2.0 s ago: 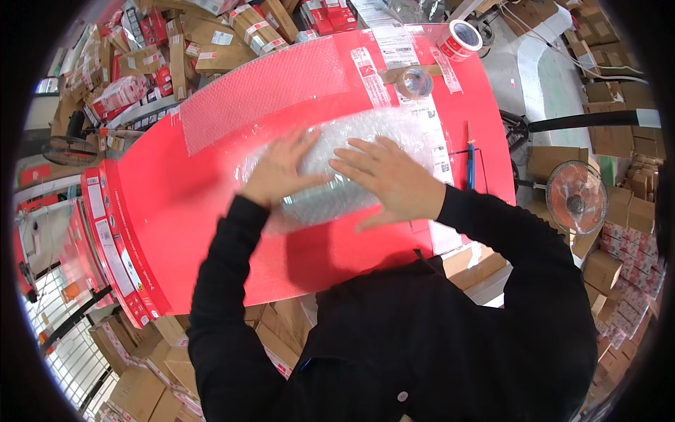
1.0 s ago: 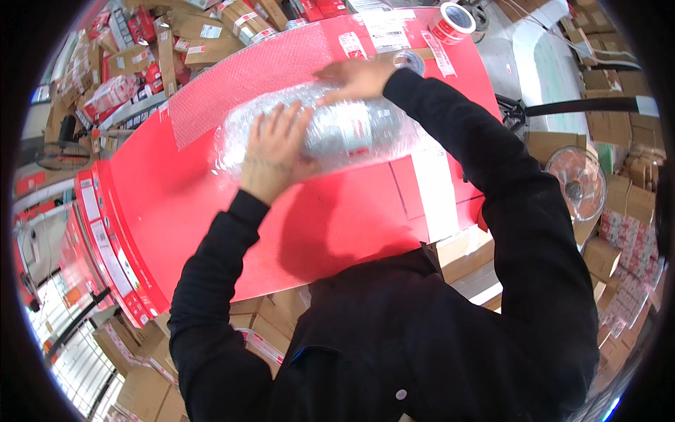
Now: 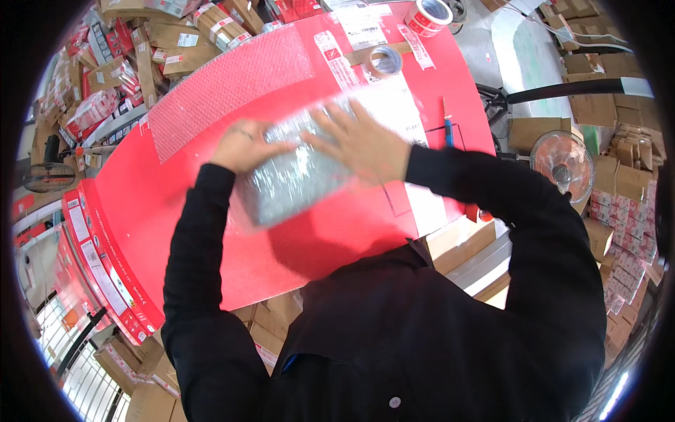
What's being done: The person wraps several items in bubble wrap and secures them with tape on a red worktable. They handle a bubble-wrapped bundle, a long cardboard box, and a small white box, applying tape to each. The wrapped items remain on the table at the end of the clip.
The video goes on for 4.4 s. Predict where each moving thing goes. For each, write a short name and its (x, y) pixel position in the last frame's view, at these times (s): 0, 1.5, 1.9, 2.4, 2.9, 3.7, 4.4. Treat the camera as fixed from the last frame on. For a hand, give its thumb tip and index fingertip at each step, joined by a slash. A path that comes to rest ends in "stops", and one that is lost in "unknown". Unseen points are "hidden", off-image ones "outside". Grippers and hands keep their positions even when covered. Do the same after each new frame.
bubble-wrapped bundle: (314, 158) (327, 193) (532, 271) (365, 235) (388, 201) (328, 194) (319, 161)
left hand: (286, 147)/(272, 126) (301, 326)/(303, 359) (383, 352)/(118, 127) (330, 266)/(282, 232) (306, 227)/(290, 193) (284, 218)/(280, 198) unknown
right hand: (354, 190)/(310, 139) (450, 235)/(452, 162) (583, 246)/(516, 178) (413, 208)/(385, 169) (421, 209)/(399, 169) (376, 202)/(374, 172) (360, 172)/(352, 145)

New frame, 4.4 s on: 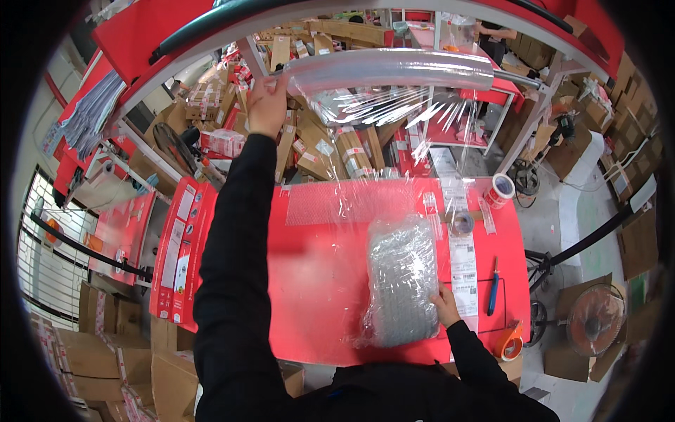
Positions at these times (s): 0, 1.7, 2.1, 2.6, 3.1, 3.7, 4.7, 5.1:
bubble-wrapped bundle: (403, 282) (408, 271) (417, 271) (404, 258) stops
roll of clear stretch film: (388, 68) (392, 73) (406, 69) stops
left hand: (286, 78)/(272, 80) (284, 72)/(287, 80) (309, 104)/(303, 109) (292, 66)/(288, 71) (292, 68)/(291, 72) (293, 68)/(287, 74) (291, 65)/(282, 70) (295, 58)/(286, 70)
right hand: (428, 299)/(430, 280) (438, 289)/(443, 262) (447, 295)/(452, 266) (432, 281)/(440, 249) (434, 278)/(441, 248) (431, 281)/(441, 248) (429, 280)/(441, 247) (432, 282)/(444, 252)

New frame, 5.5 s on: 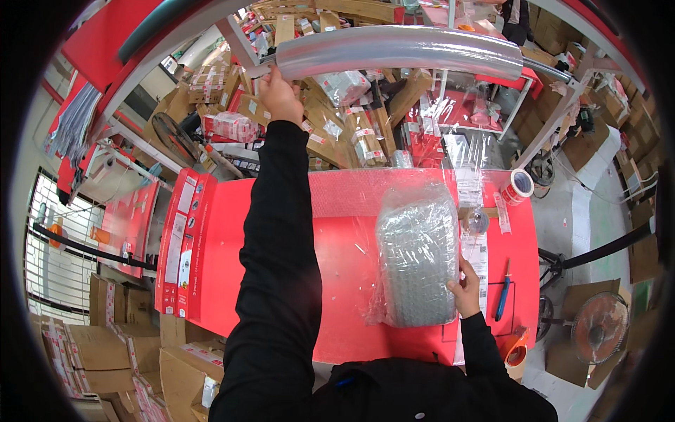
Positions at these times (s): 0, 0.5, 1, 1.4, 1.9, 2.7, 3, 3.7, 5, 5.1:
bubble-wrapped bundle: (418, 260) (416, 260) (417, 260) (420, 269) (410, 292) (434, 337) (426, 337) (422, 306) (426, 317) (438, 325)
roll of clear stretch film: (399, 49) (402, 49) (406, 51) (399, 66) stops
left hand: (275, 62)/(279, 72) (274, 59)/(269, 63) (292, 97)/(286, 102) (301, 99)/(302, 93) (325, 168)/(325, 159) (386, 310)/(396, 289) (389, 333)/(397, 318) (309, 104)/(294, 100) (383, 332)/(402, 304) (398, 340)/(420, 310)
right hand: (446, 286)/(457, 252) (442, 287)/(454, 255) (441, 287)/(452, 254) (448, 294)/(456, 265) (441, 312)/(441, 294) (497, 319)/(467, 316) (480, 315)/(456, 314) (453, 297)/(438, 299) (459, 291)/(445, 296) (465, 289)/(449, 294)

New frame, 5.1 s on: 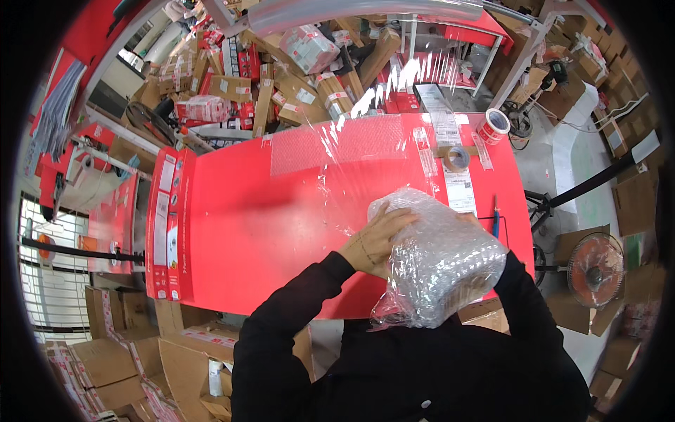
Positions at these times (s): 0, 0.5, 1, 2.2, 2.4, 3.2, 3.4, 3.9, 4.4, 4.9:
bubble-wrapped bundle: (435, 258) (415, 284) (391, 256) (388, 275) (381, 223) (384, 205) stops
blue utility knife: (496, 219) (496, 219) (496, 219) (496, 219) (496, 219) (485, 158) (343, 69) (538, 190) (499, 229) (499, 229)
left hand: (396, 279)/(414, 240) (383, 285)/(386, 258) (357, 225)/(368, 233) (361, 249)/(362, 262) (351, 235)/(354, 249) (251, 105)/(242, 101) (284, 67)/(281, 66) (278, 73)/(302, 75) (379, 99)/(411, 125) (392, 229)/(414, 210)
right hand: (456, 219)/(440, 228) (454, 244)/(436, 252) (417, 261)/(428, 247) (418, 253)/(415, 254) (418, 234)/(414, 235) (478, 171)/(482, 156) (373, 85)/(354, 68) (545, 192)/(546, 185) (364, 44)/(333, 57) (351, 132)/(335, 113)

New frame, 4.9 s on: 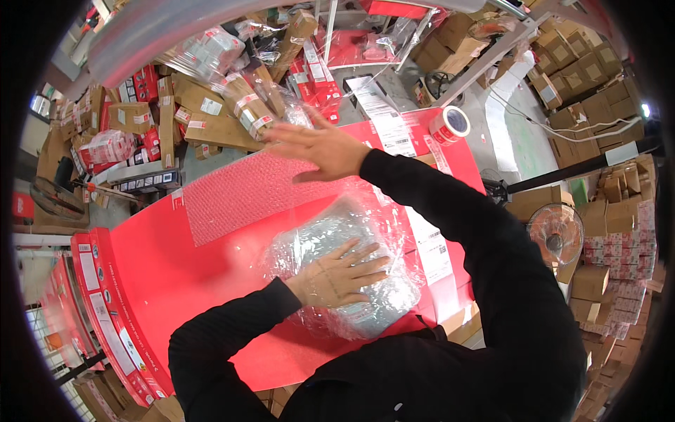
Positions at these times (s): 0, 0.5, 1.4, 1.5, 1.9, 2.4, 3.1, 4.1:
bubble-wrapped bundle: (346, 269) (353, 272) (344, 337) (353, 347) (354, 347) (379, 396) (329, 325) (392, 394)
orange tape dispenser: (489, 290) (489, 290) (489, 290) (490, 285) (486, 281) (411, 420) (359, 389) (391, 390)
left hand: (367, 297)/(388, 270) (349, 298)/(361, 270) (314, 347)/(289, 321) (346, 343)/(307, 322) (341, 338)/(305, 324) outside (311, 283)/(293, 247) (345, 380)/(344, 380)
right hand: (286, 178)/(259, 155) (312, 186)/(298, 173) (447, 326)/(450, 308) (474, 293)/(483, 287) (472, 295)/(475, 290) outside/(407, 420) (359, 392)/(361, 378) (393, 395)/(382, 390)

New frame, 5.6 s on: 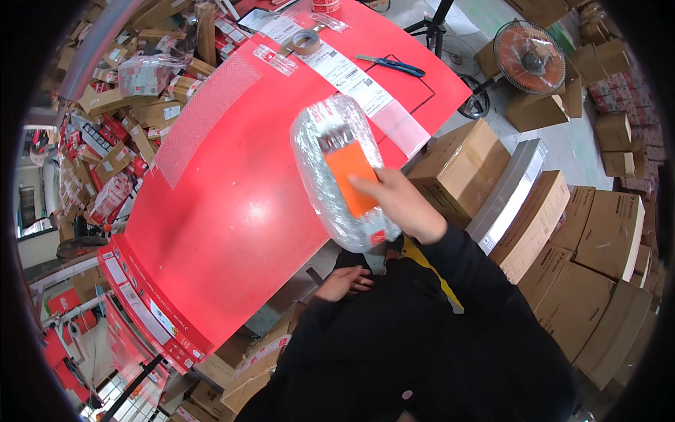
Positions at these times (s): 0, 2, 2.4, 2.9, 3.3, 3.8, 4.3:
bubble-wrapped bundle: (343, 174) (285, 212) (277, 258) (277, 258) (287, 214) (261, 183) (305, 243)
orange tape dispenser: (350, 171) (384, 255) (383, 264) (392, 268) (360, 245) (327, 239) (329, 245)
left hand: (350, 254)/(361, 259) (256, 222)/(238, 226) (351, 250)/(362, 255) (250, 219)/(253, 222) (229, 178)/(218, 173) (249, 193)/(266, 187) (308, 267)/(321, 271)
right hand: (356, 183)/(352, 186) (388, 275)/(388, 268) (387, 284)/(380, 244) (385, 279)/(385, 268) (358, 251)/(360, 242) (326, 251)/(323, 235) (330, 251)/(334, 255)

